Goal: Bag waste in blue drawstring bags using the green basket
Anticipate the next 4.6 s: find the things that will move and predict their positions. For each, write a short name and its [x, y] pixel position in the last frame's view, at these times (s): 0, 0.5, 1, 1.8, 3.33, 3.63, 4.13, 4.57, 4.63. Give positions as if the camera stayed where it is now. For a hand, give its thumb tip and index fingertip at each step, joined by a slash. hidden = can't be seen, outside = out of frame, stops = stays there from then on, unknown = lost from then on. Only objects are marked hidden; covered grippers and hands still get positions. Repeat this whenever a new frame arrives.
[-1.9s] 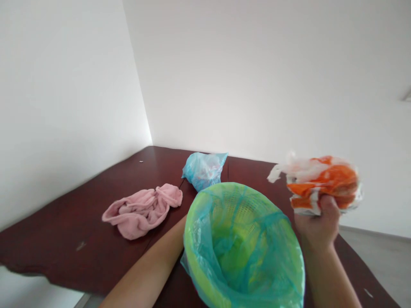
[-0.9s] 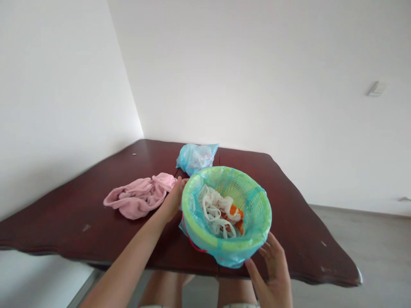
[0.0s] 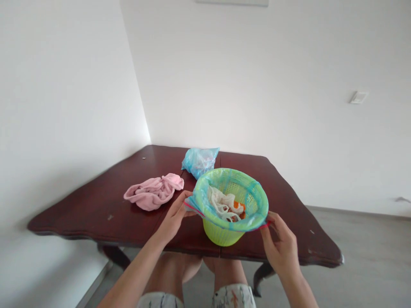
blue drawstring bag: [229, 203] [227, 200] [229, 200] [229, 213] [232, 200] [228, 196] [238, 202] [232, 209] [232, 208]
left hand: [190, 201]/[194, 202] [196, 194]/[196, 196] [197, 191]/[201, 177] [201, 198]/[210, 199] [198, 158]/[203, 168] [192, 146]/[201, 152] [187, 133]/[188, 152] [181, 135]/[201, 142] [186, 140]/[203, 141]
right hand: [261, 223]/[259, 219] [258, 226]/[260, 228] [259, 220]/[259, 227] [253, 240]/[251, 248] [258, 173]/[259, 179] [254, 170]/[255, 159] [310, 158]/[315, 155] [302, 162]/[276, 164] [295, 163]/[273, 163]

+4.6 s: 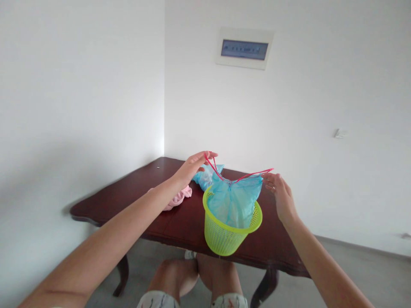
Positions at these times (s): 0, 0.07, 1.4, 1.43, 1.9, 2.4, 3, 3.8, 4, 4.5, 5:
blue drawstring bag: [234, 201] [234, 201] [235, 211] [235, 211] [233, 219] [231, 223] [230, 223] [232, 223] [231, 222] [232, 222] [223, 220]
left hand: [209, 151]/[216, 157] [211, 154]/[218, 156] [243, 189]/[240, 167] [243, 191]/[240, 168] [246, 194]/[249, 176] [249, 220]/[246, 202] [240, 207]/[232, 202] [243, 205]/[241, 199] [236, 192]/[242, 201] [234, 186]/[229, 211] [228, 179]/[237, 205]
right hand: [278, 174]/[265, 176] [274, 175]/[263, 175] [265, 176]/[265, 150] [267, 175]/[265, 151] [241, 193]/[230, 170] [229, 217]/[213, 196] [236, 211]/[226, 204] [229, 205]/[226, 214] [230, 202]/[227, 207] [249, 194]/[245, 199] [230, 226]/[223, 223]

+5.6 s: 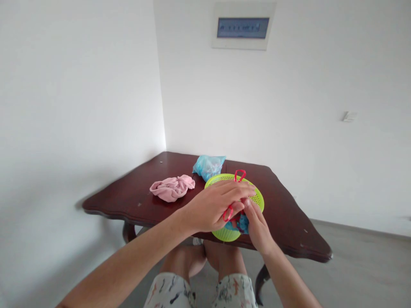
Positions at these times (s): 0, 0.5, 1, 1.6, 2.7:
green plastic basket: [232, 209] [232, 209] [232, 209] [232, 209] [230, 201]
blue drawstring bag: [239, 223] [237, 225] [228, 203] [222, 206] [236, 167]
left hand: [245, 205]/[260, 200] [244, 220]/[263, 196] [212, 214]/[216, 232] [211, 218]/[210, 211] [222, 212]/[215, 207]

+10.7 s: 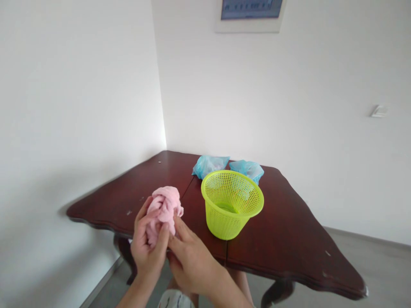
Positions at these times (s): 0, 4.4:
pink towel: [164, 213] [172, 185]
right hand: [173, 258]/[158, 225] [220, 166]/[223, 166]

